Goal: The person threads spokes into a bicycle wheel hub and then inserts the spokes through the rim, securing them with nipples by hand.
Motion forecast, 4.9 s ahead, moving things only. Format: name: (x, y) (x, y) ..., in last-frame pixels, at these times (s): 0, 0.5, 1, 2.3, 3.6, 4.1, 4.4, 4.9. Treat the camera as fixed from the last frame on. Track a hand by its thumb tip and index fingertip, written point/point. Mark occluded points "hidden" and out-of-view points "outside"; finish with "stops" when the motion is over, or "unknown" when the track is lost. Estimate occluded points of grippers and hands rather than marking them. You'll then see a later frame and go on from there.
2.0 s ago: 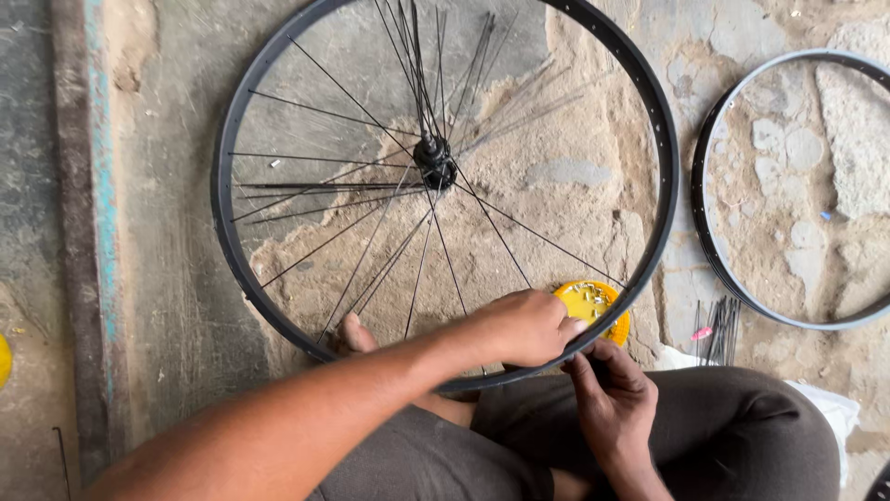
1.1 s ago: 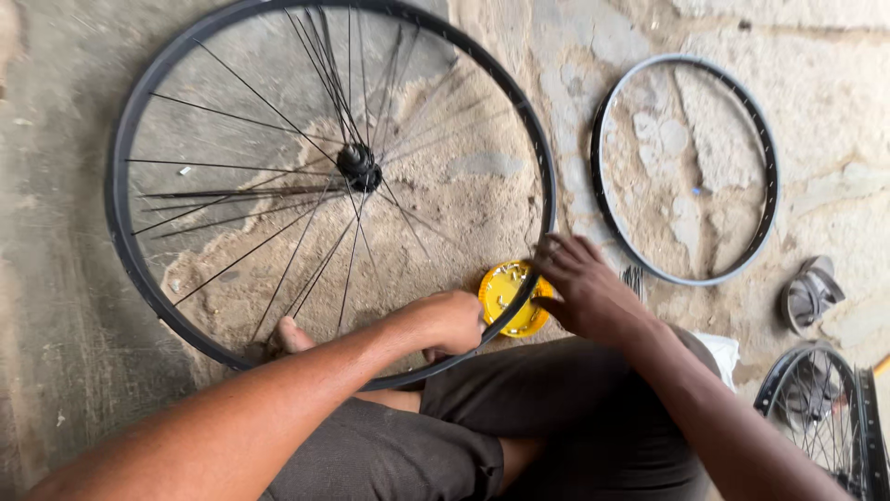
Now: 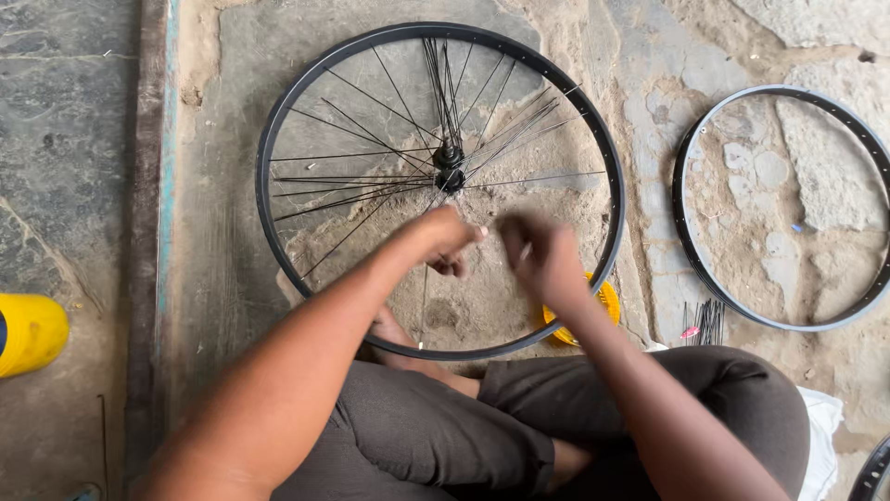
black bicycle wheel with hub and partly laced spokes: (442, 188) (440, 176) (434, 176) (411, 171) (435, 167) (414, 180) (413, 158) (400, 182)
left hand: (476, 234)/(461, 241) (484, 240)/(478, 258) (482, 242)/(479, 256) (503, 258)/(511, 259) (504, 253)/(509, 258) (500, 272)/(507, 275) (504, 257)/(509, 263) (503, 271)/(506, 276)
right hand: (506, 248)/(495, 241) (469, 151)/(473, 157) (510, 157)/(513, 169) (587, 302)/(579, 287) (597, 292)/(591, 294) (757, 352)/(754, 343) (768, 365)/(775, 358) (730, 344)/(721, 333)

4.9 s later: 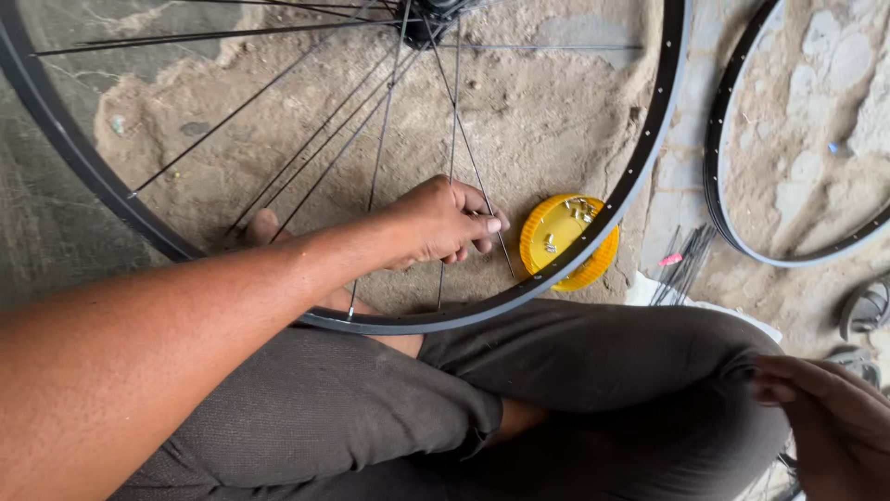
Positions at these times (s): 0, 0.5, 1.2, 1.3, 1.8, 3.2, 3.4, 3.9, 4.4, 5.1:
black bicycle wheel with hub and partly laced spokes: (355, 42) (367, 47) (391, 43) (401, 33) (408, 26) (385, 15) (386, 12) (395, 22) (412, 47) (434, 72)
left hand: (499, 224)/(500, 227) (506, 227)/(512, 227) (506, 231)/(508, 234) (521, 254)/(507, 270) (556, 270)/(548, 290) (565, 273)/(553, 288) (565, 273)/(553, 285) (561, 273)/(551, 282) (572, 284)/(562, 290) (558, 306)/(554, 314)
right hand: (772, 380)/(764, 361) (636, 326)/(624, 313) (627, 325)/(620, 310) (630, 319)/(623, 302) (634, 326)/(634, 312) (575, 316)/(597, 318) (567, 310)/(588, 314) (571, 301)/(600, 295) (579, 307)/(597, 298) (562, 325)/(576, 317)

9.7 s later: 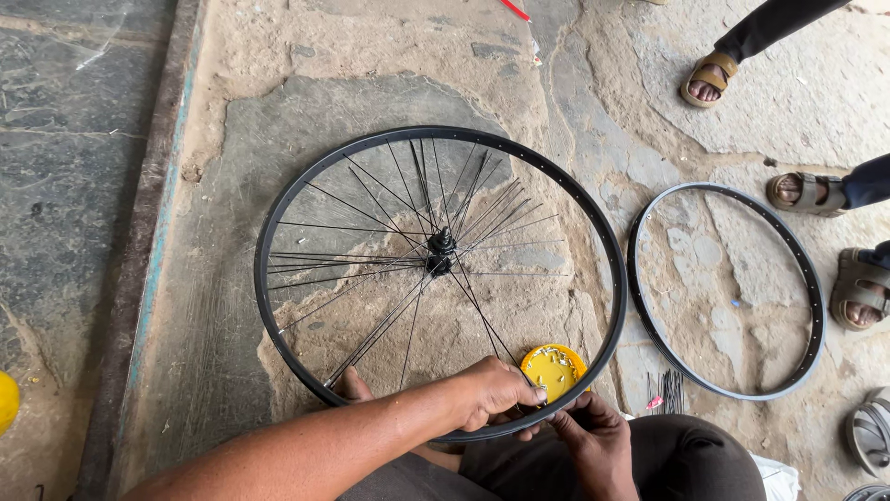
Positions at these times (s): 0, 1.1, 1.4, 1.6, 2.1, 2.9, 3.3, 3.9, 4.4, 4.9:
left hand: (545, 394)/(546, 406) (542, 405)/(533, 414) (542, 407)/(531, 416) (541, 406)/(530, 415) (543, 411)/(529, 415) (539, 411)/(527, 416) (539, 410)/(528, 416) (530, 414)/(520, 420) (542, 398)/(539, 403) (545, 386)/(546, 395)
right hand: (556, 414)/(564, 409) (479, 146)/(475, 138) (486, 157)/(479, 154) (489, 153)/(481, 148) (446, 142)/(435, 135) (405, 137)/(387, 131) (409, 141)/(395, 141) (426, 162)/(418, 125) (558, 426)/(557, 416) (557, 411)/(552, 406)

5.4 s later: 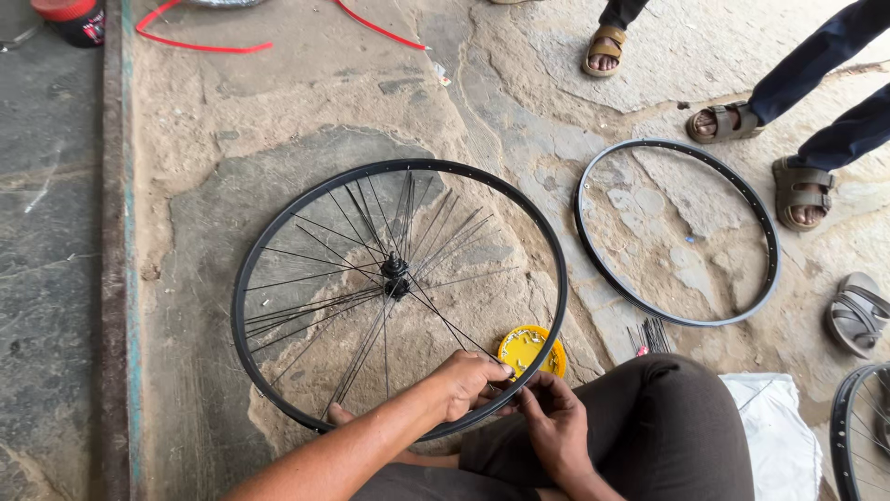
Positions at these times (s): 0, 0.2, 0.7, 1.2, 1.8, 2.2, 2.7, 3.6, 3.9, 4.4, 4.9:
black bicycle wheel with hub and partly laced spokes: (399, 292) (400, 293) (398, 293) (398, 291) (398, 292) (397, 288) (396, 286) (336, 290) (361, 277) (372, 289) (385, 290)
left hand: (507, 369)/(510, 374) (506, 372)/(513, 377) (506, 372)/(513, 376) (507, 371)/(511, 376) (511, 367)/(510, 380) (509, 369)/(511, 380) (510, 366)/(509, 379) (476, 337)/(479, 357) (481, 325)/(487, 340) (479, 326)/(487, 337) (474, 316)/(478, 333)
right hand: (522, 389)/(521, 382) (522, 389)/(520, 380) (521, 388)/(519, 382) (520, 386)/(519, 379) (517, 388)/(516, 380) (516, 387)/(514, 383) (514, 386)/(514, 382) (518, 314)/(520, 322) (520, 344)/(521, 347) (510, 371)/(511, 367) (531, 364)/(528, 356)

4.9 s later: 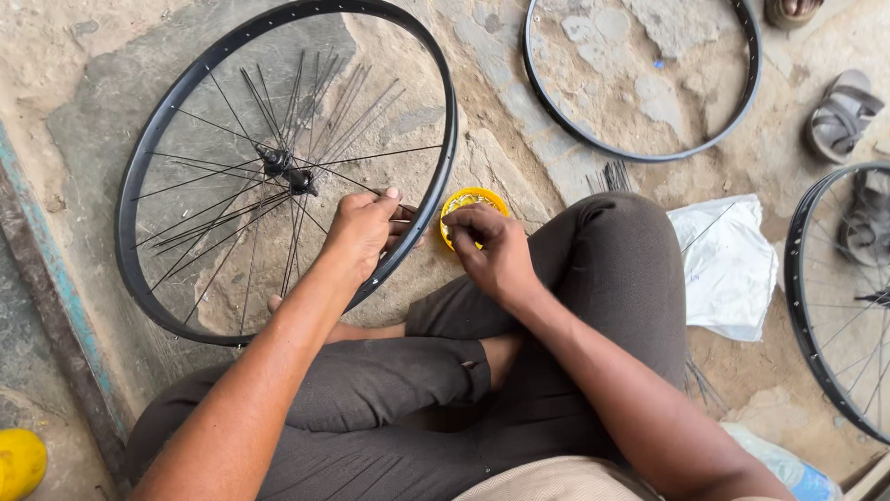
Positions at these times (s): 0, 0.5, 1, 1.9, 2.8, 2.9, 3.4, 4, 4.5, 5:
left hand: (397, 190)/(406, 207) (405, 192)/(412, 206) (405, 191)/(415, 206) (409, 194)/(420, 208) (433, 216)/(422, 212) (431, 216)/(420, 212) (436, 233)/(426, 220) (436, 231)/(418, 230) (432, 238)/(418, 230) (430, 225)/(418, 222)
right hand: (454, 232)/(449, 224) (435, 227)/(438, 211) (430, 225)/(436, 213) (432, 228)/(438, 213) (433, 234)/(440, 226) (433, 234)/(439, 229) (434, 242)/(421, 201) (448, 228)/(450, 184) (451, 222)/(457, 188) (450, 234)/(456, 224)

